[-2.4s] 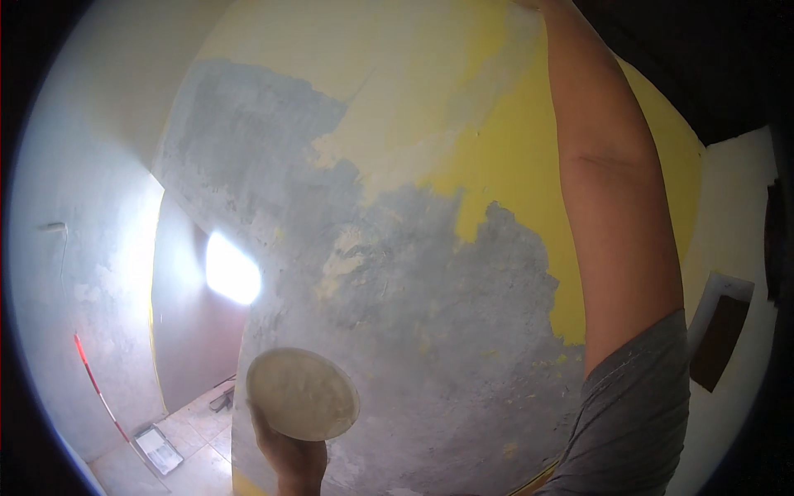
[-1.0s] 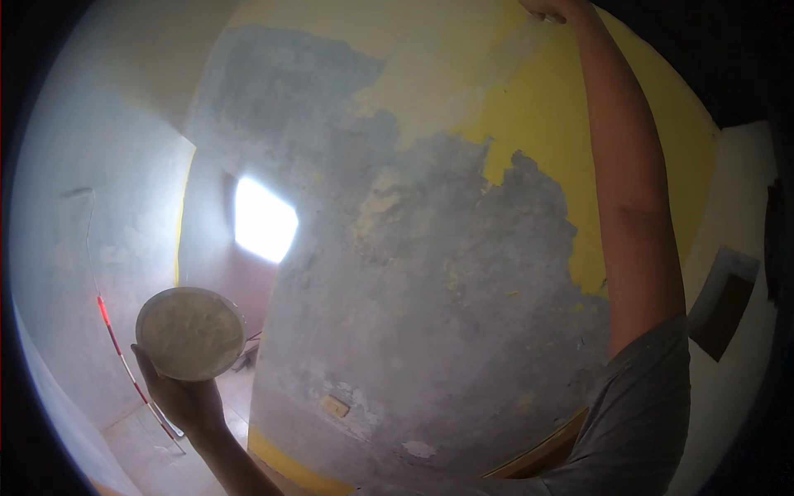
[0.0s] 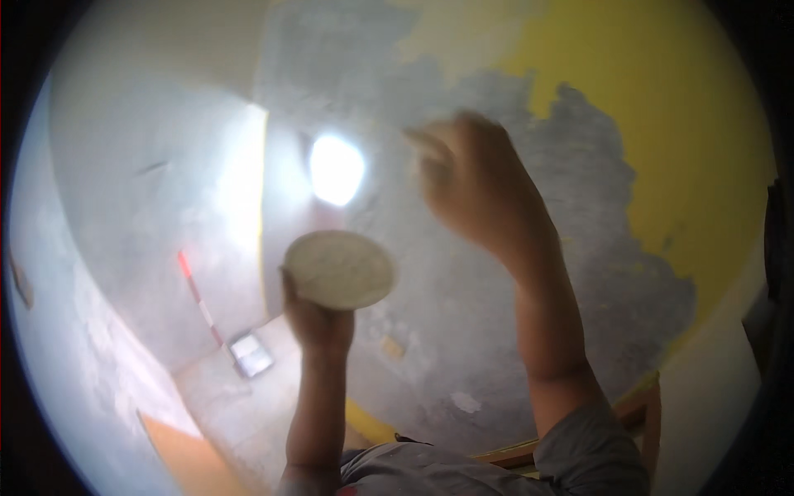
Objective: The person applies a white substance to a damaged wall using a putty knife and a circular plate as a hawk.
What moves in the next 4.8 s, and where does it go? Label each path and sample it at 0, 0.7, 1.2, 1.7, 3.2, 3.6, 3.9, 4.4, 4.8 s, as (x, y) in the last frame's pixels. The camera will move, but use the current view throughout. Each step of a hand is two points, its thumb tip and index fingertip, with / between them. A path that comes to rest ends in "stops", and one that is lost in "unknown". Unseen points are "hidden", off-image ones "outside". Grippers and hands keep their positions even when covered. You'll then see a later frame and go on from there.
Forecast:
round plate of putty: (340, 269) (324, 269) (319, 264) (324, 266) (377, 332) (362, 326) (368, 328) (384, 314) (371, 302)
metal putty knife: (424, 155) (391, 310) (411, 296) (401, 337) (463, 359) (464, 341) (469, 339) (470, 327) (467, 297)
left hand: (277, 271)/(307, 242) (274, 264)/(303, 247) (270, 261)/(296, 244) (269, 268)/(299, 249) (334, 336)/(347, 323) (310, 334)/(330, 316) (331, 336)/(341, 319) (339, 317)/(363, 297) (332, 311)/(352, 287)
right hand: (425, 153)/(412, 129) (437, 345)/(416, 317) (445, 322)/(431, 318) (438, 347)/(424, 354) (467, 370)/(469, 367) (473, 362)/(470, 350) (478, 360)/(480, 341) (494, 345)/(488, 328) (496, 314)/(488, 299)

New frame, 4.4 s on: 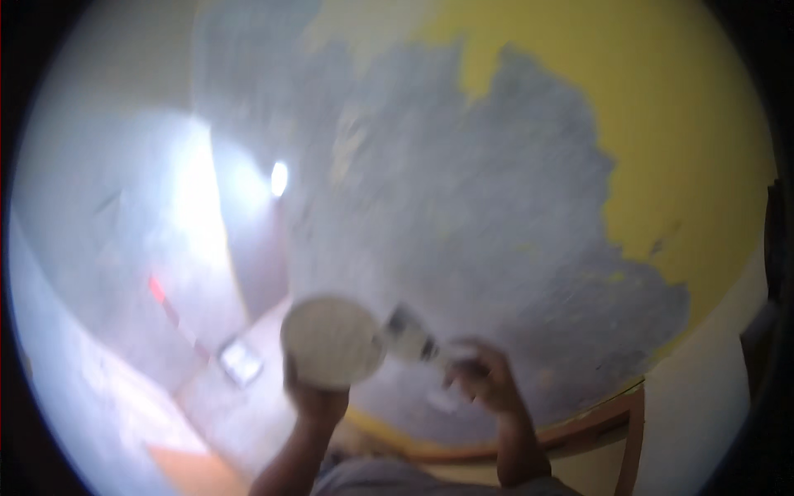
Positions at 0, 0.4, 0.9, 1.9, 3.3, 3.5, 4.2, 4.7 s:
round plate of putty: (333, 341) (314, 335) (348, 345) (328, 352) (324, 322) (326, 328) (321, 336) (296, 336)
metal putty knife: (428, 348) (418, 322) outside outside hidden hidden hidden hidden
left hand: (285, 351)/(310, 324) (273, 350)/(294, 318) (294, 354)/(327, 324) (274, 367)/(300, 333) (271, 333)/(303, 307) (279, 339)/(311, 308) (273, 349)/(301, 319) (250, 352)/(270, 318)
right hand: (454, 368)/(448, 347) (451, 342)/(442, 324) (555, 38)/(565, 16) outside unknown

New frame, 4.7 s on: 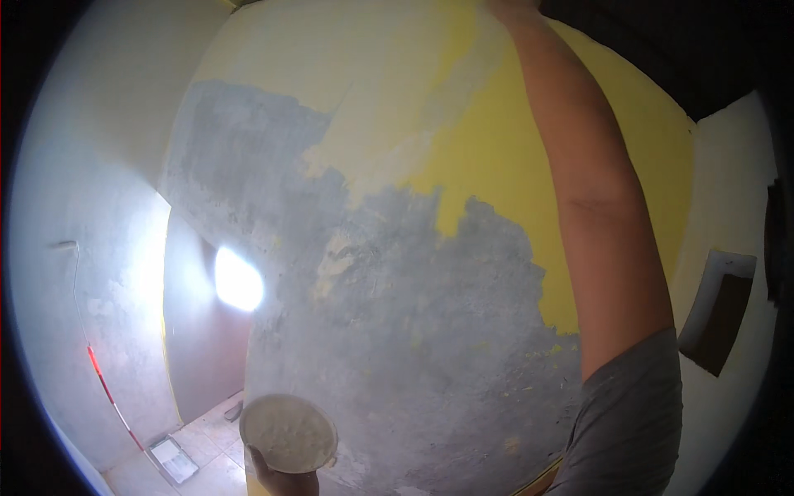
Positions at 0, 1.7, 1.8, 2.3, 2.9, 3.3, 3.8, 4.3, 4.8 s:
round plate of putty: (289, 433) (275, 430) (271, 432) (292, 434) (303, 431) (296, 425) (305, 426) (312, 427) (311, 422)
metal putty knife: hidden (473, 114) (475, 126) (501, 62) (494, 70) (489, 77) (480, 87) (476, 64) (485, 48)
left hand: (245, 446)/(257, 416) (235, 441)/(250, 415) (234, 445)/(247, 418) (245, 443)/(262, 416) (254, 439)/(274, 415) (258, 434)/(268, 408) unknown
right hand: (503, 1)/outside (484, 127)/(482, 120) (501, 133)/(498, 125) (521, 84)/(510, 75) (514, 90)/(506, 85) (503, 39)/(507, 36) (507, 87)/(501, 79) (491, 81)/(489, 77) (514, 24)/(517, 24)

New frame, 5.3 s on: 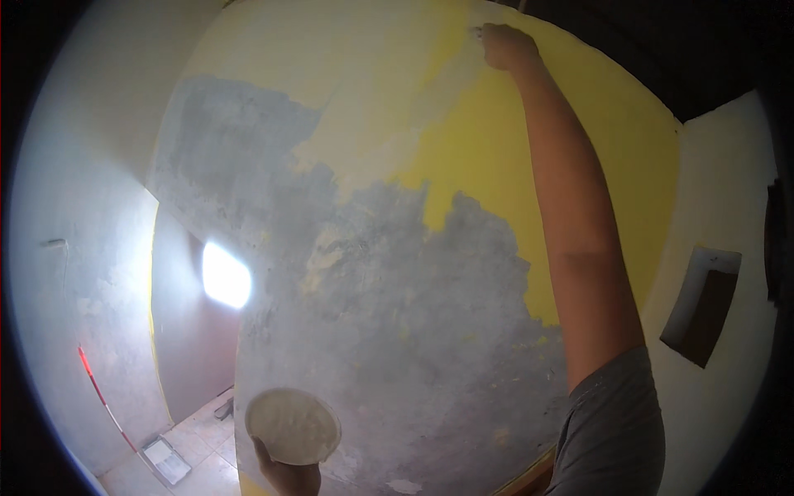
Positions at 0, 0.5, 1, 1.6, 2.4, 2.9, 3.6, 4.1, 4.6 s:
round plate of putty: (293, 427) (264, 423) (283, 428) (286, 429) (269, 396) (249, 394) (265, 444) (308, 441) (325, 454)
metal putty knife: (480, 33) (486, 51) (504, 89) (495, 39) (340, 442) (357, 434) (369, 457) (408, 454) (394, 460)
left hand: (251, 438)/(269, 411) (224, 438)/(236, 407) (262, 433)/(258, 413) (242, 438)/(258, 411) (226, 402)/(247, 379) (262, 404)/(228, 382) (239, 451)/(236, 433) (251, 431)/(288, 424) (271, 448)/(308, 438)
right hand: (496, 46)/(491, 39) (500, 79)/(496, 73) (514, 112)/(510, 102) (504, 45)/(508, 45) (366, 466)/(354, 441) (372, 464)/(370, 437) (384, 472)/(374, 470) (434, 463)/(428, 455) (418, 460)/(413, 455)

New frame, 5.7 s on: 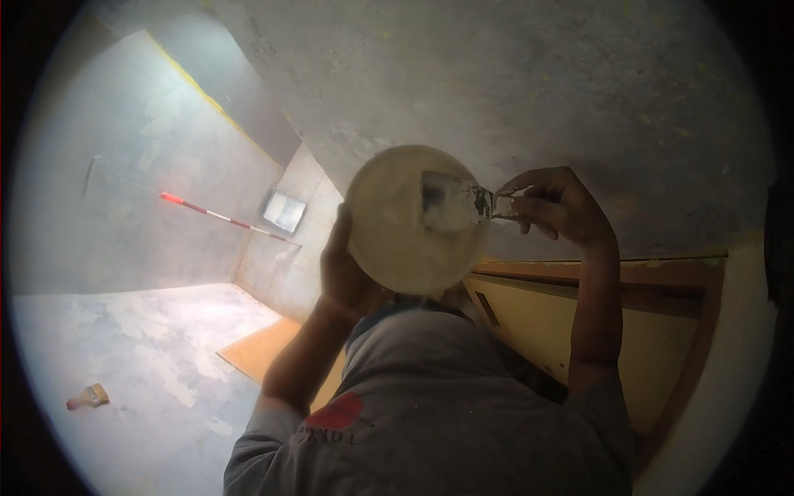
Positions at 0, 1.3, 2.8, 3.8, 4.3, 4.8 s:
round plate of putty: (416, 219) (595, 135) (500, 141) (411, 135) (393, 147) (405, 156)
metal putty knife: (476, 205) (743, 172) (609, 239) (725, 95) hidden hidden
left hand: (331, 207)/(389, 186) (424, 94)/(554, 55) (360, 124)/(459, 84) (301, 158)/(338, 119) (282, 176)/(325, 132) (299, 176)/(340, 137)
right hand: (514, 201)/(504, 194) (722, 241)/(733, 204) (648, 262)/(633, 246) (705, 137)/(709, 121) unknown

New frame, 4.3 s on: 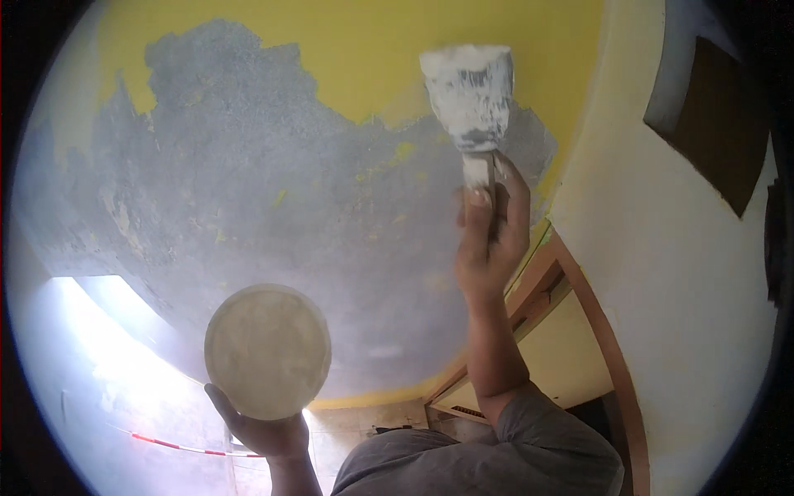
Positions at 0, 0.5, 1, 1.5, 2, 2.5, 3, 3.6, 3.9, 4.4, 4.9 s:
round plate of putty: (267, 351) (278, 353) (267, 359) (290, 345) (257, 349) (258, 354) (265, 354) (255, 327) (252, 330) (257, 330) (274, 323)
metal putty knife: (475, 134) (441, 140) (447, 200) (395, 352) (432, 283) (450, 128) (450, 243) (391, 355) (484, 176) (432, 139) (449, 123)
left hand: (215, 389)/(228, 357) (224, 387)/(238, 357) (224, 393)/(228, 363) (229, 373)/(257, 332) (204, 384)/(222, 347) (208, 395)/(221, 357) (213, 389)/(228, 351) (201, 366)/(221, 325) (222, 363)/(217, 334) (217, 363)/(218, 336) (233, 351)/(235, 331)
right hand: (480, 194)/(495, 158) (447, 200)/(448, 159) (454, 262)/(456, 215) (433, 353)/(406, 340) (473, 318)/(460, 284) (472, 211)/(454, 145) (454, 306)/(459, 256) (420, 378)/(407, 358) (469, 248)/(486, 193) (416, 213)/(427, 157) (430, 202)/(448, 139)

